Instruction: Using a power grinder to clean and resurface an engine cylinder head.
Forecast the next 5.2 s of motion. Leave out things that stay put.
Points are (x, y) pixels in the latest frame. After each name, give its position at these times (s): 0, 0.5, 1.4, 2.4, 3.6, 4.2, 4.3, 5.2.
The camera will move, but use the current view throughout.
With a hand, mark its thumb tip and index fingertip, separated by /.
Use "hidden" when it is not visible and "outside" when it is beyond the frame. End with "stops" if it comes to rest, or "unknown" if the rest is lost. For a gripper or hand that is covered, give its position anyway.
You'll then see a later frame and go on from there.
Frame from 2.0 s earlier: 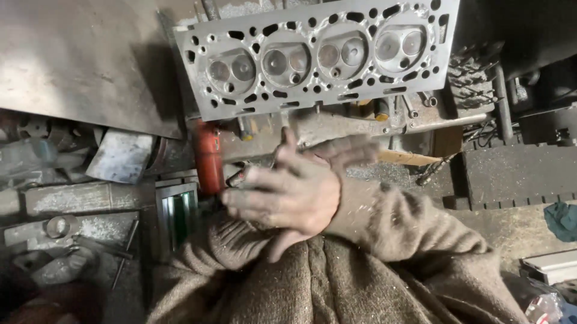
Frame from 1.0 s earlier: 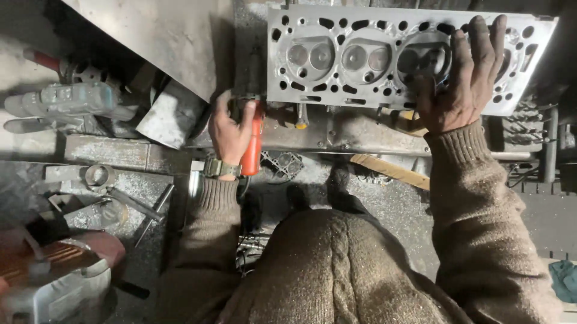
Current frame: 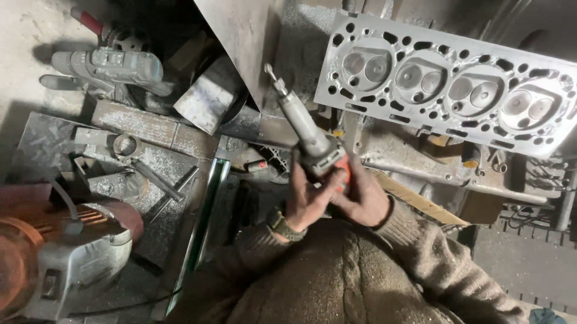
orange die grinder: (326, 162) (393, 198) (399, 171) (397, 169) (392, 163) stops
left hand: (349, 171)/(322, 141) (384, 152)/(390, 149) (388, 124)/(377, 127) (392, 122)/(377, 125) (388, 115)/(374, 121) (390, 110)/(374, 115) (388, 112)/(379, 115) (386, 104)/(392, 106)
right hand: (320, 195)/(337, 141) (403, 218)/(396, 170) (409, 183)/(397, 142) (406, 179)/(398, 139) (405, 178)/(400, 136) (404, 173)/(399, 131) stops

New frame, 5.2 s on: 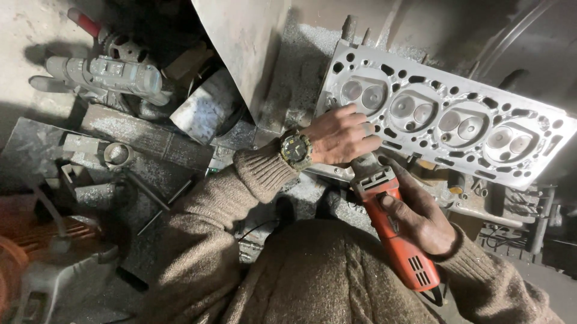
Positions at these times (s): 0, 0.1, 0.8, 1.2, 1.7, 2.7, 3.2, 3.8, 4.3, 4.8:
left hand: (374, 133)/(380, 136) (376, 132)/(381, 136) (374, 127)/(382, 131) (374, 123)/(380, 129) (374, 125)/(381, 130) (379, 137)/(379, 141) (375, 135)/(382, 137) (374, 144)/(366, 147) (377, 148)/(365, 151) (378, 143)/(376, 144)

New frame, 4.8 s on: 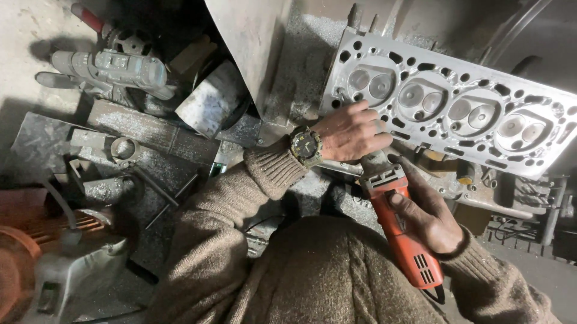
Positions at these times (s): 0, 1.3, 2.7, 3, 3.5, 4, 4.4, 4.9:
orange die grinder: (387, 184) (386, 175) (323, 187) (301, 172) (285, 121) (277, 127) (282, 139) (301, 136)
left hand: (386, 137)/(384, 138) (388, 122)/(392, 125) (297, 194)/(278, 166) (309, 179)/(290, 157) (297, 135)/(276, 109) (289, 139)/(271, 120) (304, 148)/(291, 126) (362, 94)/(358, 60)
right hand: (396, 202)/(396, 159) (396, 193)/(394, 148) (312, 217)/(323, 170) (295, 194)/(309, 157) (335, 211)/(339, 186) (381, 238)/(385, 223) (439, 230)/(447, 221) (576, 189)/outside

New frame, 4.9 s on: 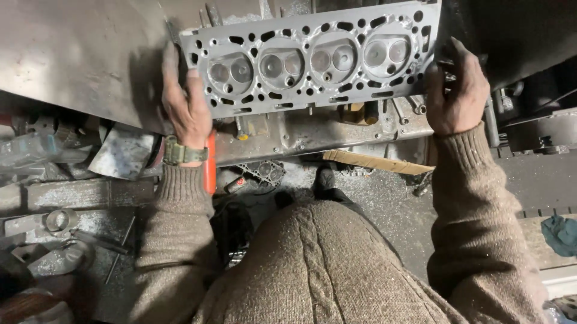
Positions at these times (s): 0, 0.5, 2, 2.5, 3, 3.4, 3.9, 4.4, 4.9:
left hand: (194, 75)/(177, 46) (187, 39)/(199, 39) (181, 43)/(196, 45) (181, 39)/(194, 43) (179, 37)/(194, 38) (177, 43)/(169, 16) (198, 42)/(181, 16) (195, 44)/(179, 18) (197, 48)/(183, 21)
right hand: (434, 66)/(448, 42) (446, 44)/(432, 36) (443, 46)/(426, 56) (444, 45)/(434, 68) (444, 44)/(431, 65) (446, 44)/(433, 67) (447, 46)/(431, 42) (440, 48)/(428, 39) (435, 47)/(425, 41)

